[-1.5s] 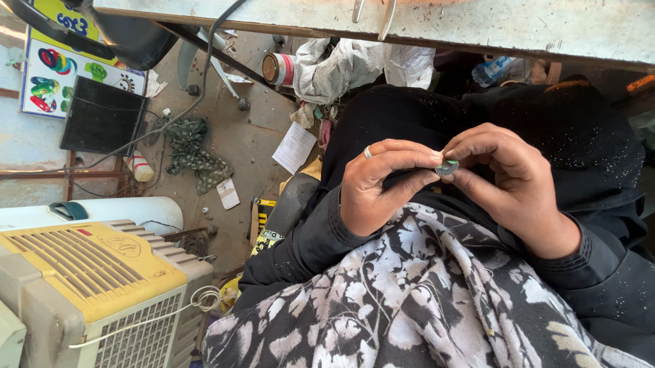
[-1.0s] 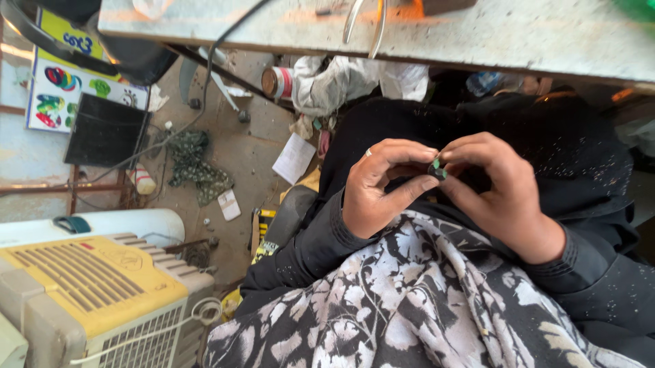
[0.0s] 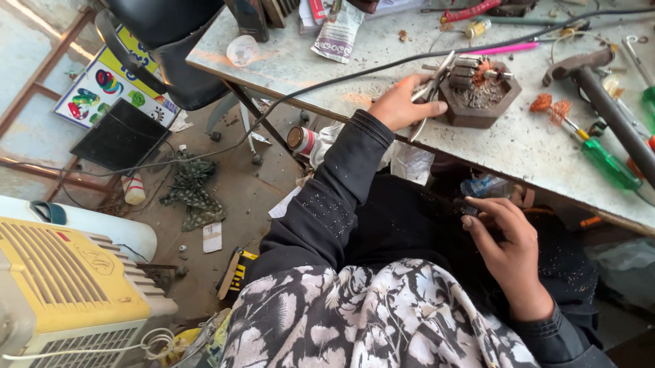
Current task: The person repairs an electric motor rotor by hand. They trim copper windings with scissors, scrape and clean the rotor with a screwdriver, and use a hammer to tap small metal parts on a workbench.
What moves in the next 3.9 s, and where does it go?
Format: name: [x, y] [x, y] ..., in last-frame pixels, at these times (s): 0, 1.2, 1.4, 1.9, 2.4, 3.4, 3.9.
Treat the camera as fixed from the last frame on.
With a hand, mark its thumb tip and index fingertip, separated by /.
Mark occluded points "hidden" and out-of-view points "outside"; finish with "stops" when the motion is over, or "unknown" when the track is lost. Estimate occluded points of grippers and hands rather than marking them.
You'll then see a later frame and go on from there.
small green and black motor part: [468, 209] [465, 68] [465, 68] [465, 68] [465, 68] [465, 68] [461, 86]
claw hammer: [604, 104] [604, 104] [603, 106] [647, 95] [574, 105] [557, 90] [596, 96]
silver metal pliers: [433, 88] [405, 68] [407, 65] [401, 73] stops
left hand: [448, 106]/[431, 74] [415, 72]/[398, 56] [436, 75]/[414, 43] [485, 89]/[493, 78] [464, 96]/[466, 48] [462, 90]/[479, 50] [476, 92]/[480, 86]
right hand: [466, 221]/[470, 201] [588, 125]/[612, 100] [622, 145]/[637, 133] outside [570, 158]/[593, 122] [553, 147]/[572, 108] [613, 148]/[614, 101]

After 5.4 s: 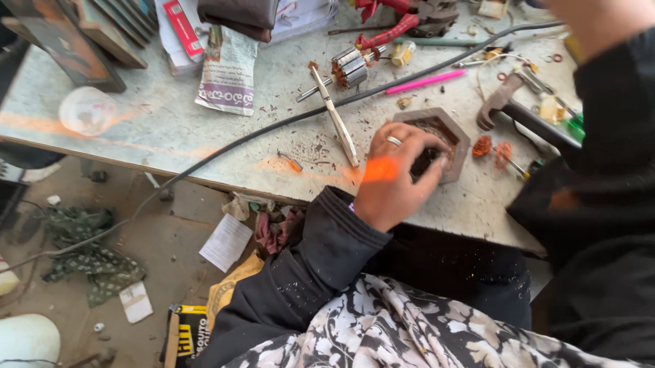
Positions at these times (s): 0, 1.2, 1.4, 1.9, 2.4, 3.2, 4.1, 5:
small green and black motor part: [427, 159] [464, 310] stops
claw hammer: [527, 120] [552, 152] [560, 155] [481, 203] [503, 199] [514, 210] [471, 216] [504, 204]
left hand: [439, 161]/[437, 148] [422, 156]/[432, 125] [417, 171]/[424, 113] [429, 185]/[428, 114] [420, 182]/[432, 107] [404, 174]/[415, 98] [412, 183]/[424, 98] [406, 143]/[409, 100]
right hand: [483, 54]/[480, 41] [570, 170]/[583, 156] [571, 190]/[585, 159] [501, 238]/[501, 196] [519, 237]/[521, 199] [513, 250]/[512, 229] [499, 255]/[495, 234] [509, 247]/[522, 206]

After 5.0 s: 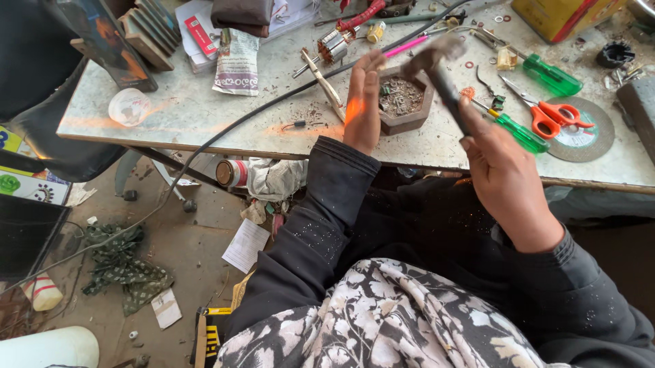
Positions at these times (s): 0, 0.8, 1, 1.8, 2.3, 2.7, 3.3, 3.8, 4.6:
small green and black motor part: [386, 90] [386, 90] [386, 90] [386, 90] [384, 103] [410, 106] [423, 115] stops
claw hammer: [447, 94] [434, 89] [430, 106] [478, 59] [471, 103] [473, 107] [480, 101] [450, 123] [542, 101]
left hand: [372, 74]/[374, 50] [367, 83]/[366, 42] [367, 85]/[365, 43] [366, 88]/[363, 43] [387, 105]/[389, 72] [395, 81]/[394, 80] [389, 85]/[388, 62] [408, 105]/[409, 75] [409, 129]/[412, 68]
right hand: [466, 145]/[467, 103] [456, 142]/[449, 103] [452, 138]/[446, 96] [469, 142]/[472, 103] [479, 155]/[486, 115] [481, 156]/[488, 119] [494, 159]/[500, 120] [461, 164]/[461, 129] [524, 180]/[546, 129]

